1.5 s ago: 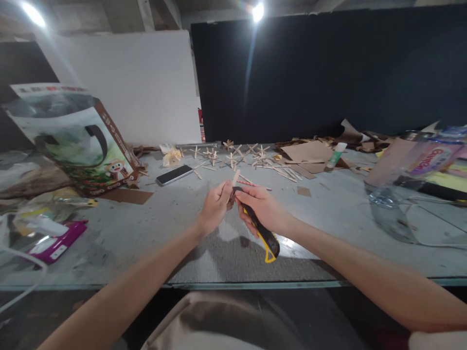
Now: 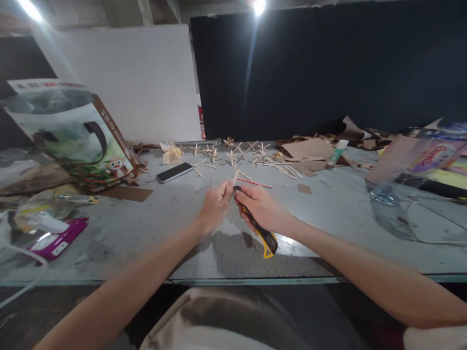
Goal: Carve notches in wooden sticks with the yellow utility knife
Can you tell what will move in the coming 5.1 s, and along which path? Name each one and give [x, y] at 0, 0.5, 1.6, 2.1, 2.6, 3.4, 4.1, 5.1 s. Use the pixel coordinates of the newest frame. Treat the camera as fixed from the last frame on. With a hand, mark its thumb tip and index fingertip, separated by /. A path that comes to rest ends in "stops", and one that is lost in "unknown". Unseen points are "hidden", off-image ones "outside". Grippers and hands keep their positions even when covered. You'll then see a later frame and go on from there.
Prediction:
yellow and black utility knife: [257, 225] [254, 223] [263, 218] stops
left hand: [237, 182]/[229, 200] [235, 177]/[231, 197] [239, 176]/[230, 195] [237, 175]/[234, 195] [236, 177]/[235, 193] [235, 175]/[234, 192] [233, 175]/[231, 193] [239, 176]/[231, 197]
right hand: [230, 193]/[239, 203] [230, 189]/[239, 199] [235, 190]/[242, 197] [235, 190]/[242, 196] [236, 189]/[241, 196] stops

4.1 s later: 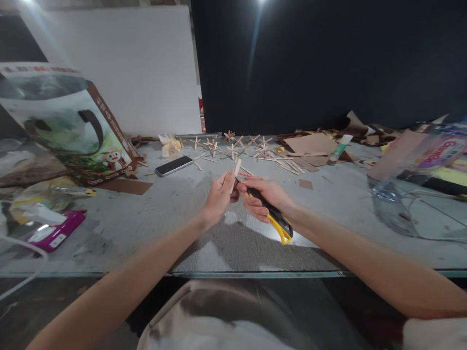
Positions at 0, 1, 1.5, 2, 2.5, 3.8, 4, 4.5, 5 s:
yellow and black utility knife: [269, 209] [266, 211] [264, 211] [268, 207] [265, 203] [257, 184] [258, 184] [257, 186] [270, 190]
flat wooden stick: [236, 175] [238, 171] [238, 172] [238, 172] [230, 167] [238, 171] [238, 172] [238, 173] [240, 167]
left hand: [235, 168]/[233, 186] [241, 169]/[233, 190] [241, 171]/[232, 190] [240, 169]/[233, 188] [232, 165]/[229, 185] [239, 178]/[231, 190] [239, 177]/[231, 191] [241, 179]/[231, 192] [239, 169]/[235, 186]
right hand: [237, 181]/[244, 188] [238, 178]/[246, 188] [237, 180]/[246, 190] [240, 179]/[246, 188] [241, 174]/[247, 186] [253, 180]/[247, 183] [250, 177]/[248, 185] [251, 183]/[244, 185] [246, 172]/[249, 179]

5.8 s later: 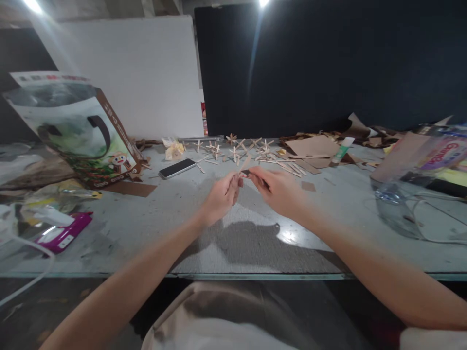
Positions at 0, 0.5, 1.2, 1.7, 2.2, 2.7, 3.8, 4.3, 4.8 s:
yellow and black utility knife: [264, 185] [265, 190] [264, 185] [263, 191] [266, 192] [264, 179] [263, 199] [262, 210] [262, 212]
flat wooden stick: [240, 172] [240, 170] [241, 171] [239, 170] [241, 173] [240, 167] [232, 165] [235, 168] [236, 171]
left hand: [241, 173]/[239, 189] [240, 173]/[237, 189] [242, 173]/[239, 189] [241, 173]/[237, 188] [244, 176]/[237, 190] [249, 177]/[242, 186] [241, 174]/[237, 181] [240, 179]/[235, 189] [237, 183]/[236, 190]
right hand: [252, 178]/[248, 183] [246, 175]/[248, 186] [247, 176]/[247, 184] [242, 174]/[247, 186] [242, 179]/[248, 189] [245, 171]/[251, 175] [245, 172]/[251, 188] [240, 180]/[246, 195] [240, 182]/[243, 196]

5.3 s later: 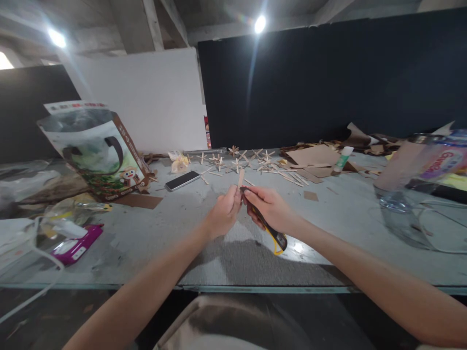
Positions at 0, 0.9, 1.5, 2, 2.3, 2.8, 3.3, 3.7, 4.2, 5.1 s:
yellow and black utility knife: [265, 223] [266, 221] [266, 222] [267, 222] [267, 226] [271, 225] [273, 204] [275, 197] [275, 212] [262, 206]
flat wooden stick: [240, 184] [240, 182] [240, 184] [241, 184] [241, 184] [241, 185] [243, 189] [243, 194] [241, 187] [236, 192]
right hand: [243, 193]/[249, 204] [244, 190]/[253, 205] [243, 193]/[250, 207] [242, 193]/[254, 207] [242, 195]/[251, 208] [242, 196]/[249, 204] [256, 178]/[255, 186] [248, 191]/[256, 193] [247, 187]/[255, 196] [251, 201]/[253, 209]

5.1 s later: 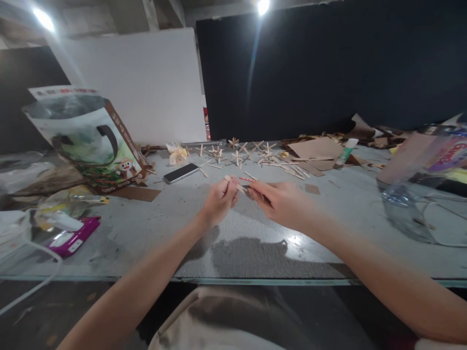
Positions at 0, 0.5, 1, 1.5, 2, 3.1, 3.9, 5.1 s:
yellow and black utility knife: [263, 199] [260, 201] [258, 199] [258, 200] [262, 196] [264, 217] [263, 215] [268, 209]
flat wooden stick: [236, 185] [235, 184] [235, 183] [238, 180] [243, 177] hidden [244, 177] [242, 177]
left hand: [241, 177]/[233, 194] [241, 177]/[234, 196] [240, 177]/[233, 199] [242, 179]/[237, 194] [248, 183]/[244, 189] unknown
right hand: [252, 194]/[254, 201] [251, 196]/[254, 203] [257, 201]/[251, 204] [256, 196]/[254, 199] [252, 188]/[252, 197] [243, 184]/[248, 199] [246, 178]/[248, 192] [249, 186]/[248, 199]

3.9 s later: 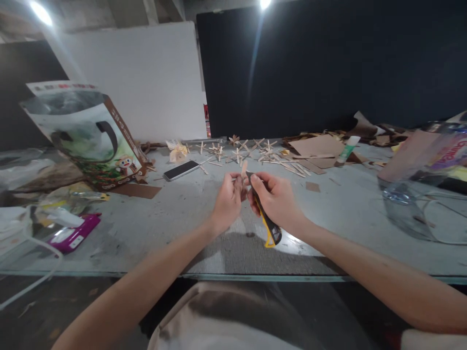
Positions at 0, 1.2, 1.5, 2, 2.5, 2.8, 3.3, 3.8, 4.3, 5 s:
yellow and black utility knife: [263, 212] [267, 206] [267, 207] [267, 210] [267, 209] [267, 210] [270, 211] [280, 188] [273, 205] [264, 193]
left hand: [244, 174]/[243, 182] [247, 179]/[242, 182] [246, 179]/[242, 182] [247, 185]/[245, 182] [247, 185]/[246, 173] [246, 185]/[247, 173] [243, 185]/[248, 174] [246, 182]/[247, 187] [250, 176]/[248, 178] [249, 180]/[239, 169]
right hand: [246, 175]/[248, 189] [249, 183]/[248, 196] [249, 184]/[247, 195] [250, 187]/[246, 195] [250, 188]/[247, 196] [250, 187]/[247, 197] [249, 180]/[251, 193] [256, 169]/[257, 176] [247, 173]/[258, 188] [250, 182]/[244, 185]

